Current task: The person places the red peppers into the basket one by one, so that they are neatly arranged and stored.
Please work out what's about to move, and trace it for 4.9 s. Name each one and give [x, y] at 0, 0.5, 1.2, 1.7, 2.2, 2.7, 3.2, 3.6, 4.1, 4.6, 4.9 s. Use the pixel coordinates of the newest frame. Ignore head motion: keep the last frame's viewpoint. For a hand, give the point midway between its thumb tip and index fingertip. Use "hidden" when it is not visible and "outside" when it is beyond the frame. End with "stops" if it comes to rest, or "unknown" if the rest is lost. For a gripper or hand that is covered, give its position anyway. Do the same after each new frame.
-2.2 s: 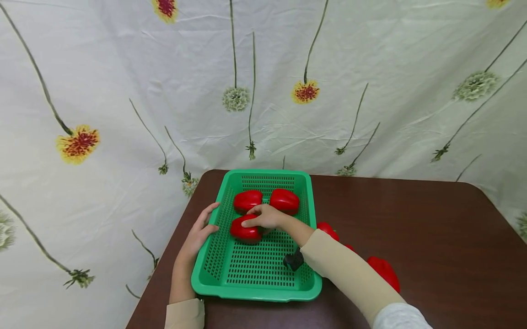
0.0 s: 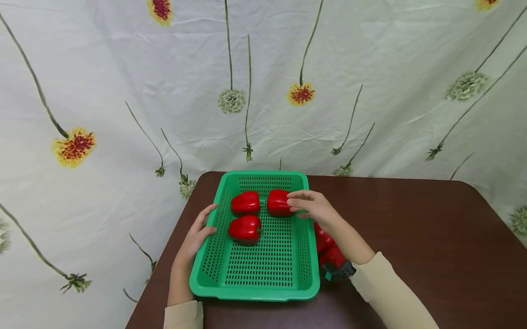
red bell pepper: [378, 274] [378, 274] [378, 274] [378, 274] [378, 274] [377, 278] [376, 278] [378, 279] [376, 268] [361, 251] [347, 240]
right hand: [278, 198] [310, 207] [354, 227] [367, 245] [371, 254] [365, 260] [362, 261] [365, 259] [367, 246] [352, 230] [339, 221]

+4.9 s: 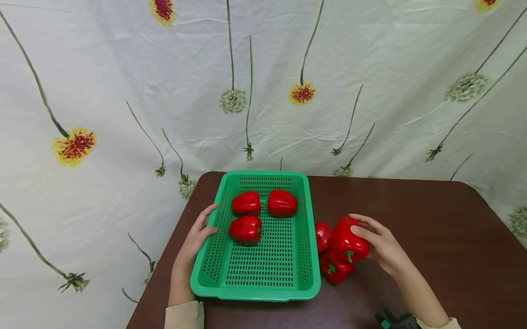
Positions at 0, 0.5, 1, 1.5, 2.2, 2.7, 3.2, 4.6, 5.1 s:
red bell pepper: [349, 239] [327, 227] [304, 221] [290, 219] [276, 217] [273, 219] [273, 224] [277, 230] [277, 229]
right hand: [340, 222] [317, 209] [294, 203] [279, 201] [263, 201] [258, 203] [257, 209] stops

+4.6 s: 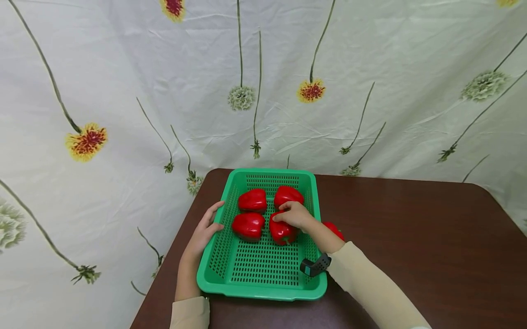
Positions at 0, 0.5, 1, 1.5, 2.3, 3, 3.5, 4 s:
right hand: [266, 213] [265, 210] [272, 200] [298, 198] [324, 211] [321, 221] [315, 227] [314, 226]

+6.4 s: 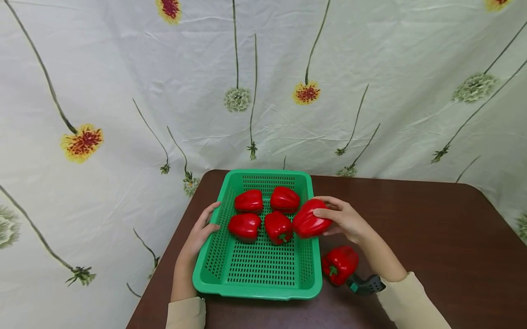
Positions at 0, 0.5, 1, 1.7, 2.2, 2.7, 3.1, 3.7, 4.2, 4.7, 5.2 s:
red bell pepper: [312, 218] [298, 222] [285, 228] [260, 239] [244, 244] [242, 253] [241, 259] [241, 264] stops
right hand: [304, 204] [289, 208] [275, 213] [251, 223] [237, 229] [233, 238] [232, 245] [231, 252] [232, 252] [232, 250] [234, 246]

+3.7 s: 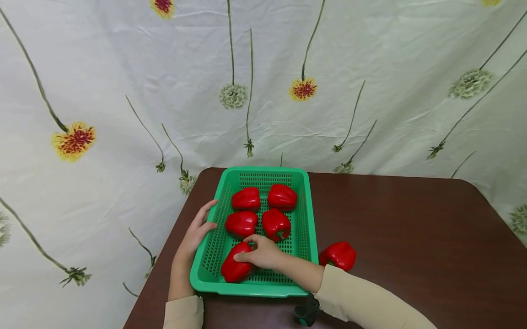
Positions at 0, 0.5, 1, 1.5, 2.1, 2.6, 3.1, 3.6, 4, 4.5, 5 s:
right hand: [229, 250] [229, 250] [229, 248] [232, 244] [235, 234] [237, 234] [260, 240] [290, 237] [310, 236] [335, 238] [343, 242]

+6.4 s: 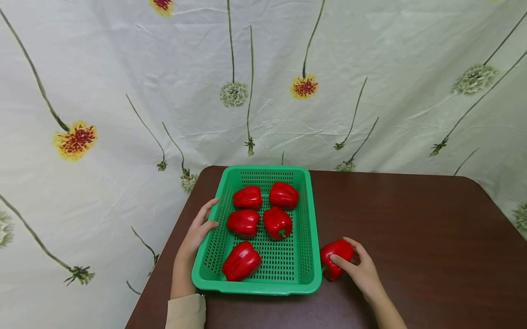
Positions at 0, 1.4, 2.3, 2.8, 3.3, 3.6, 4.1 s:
red bell pepper: [337, 259] [344, 242] [308, 238] [282, 240] [271, 241] [271, 246] [272, 255]
right hand: [326, 245] [339, 229] [303, 223] [274, 225] [259, 227] [256, 234] [253, 247]

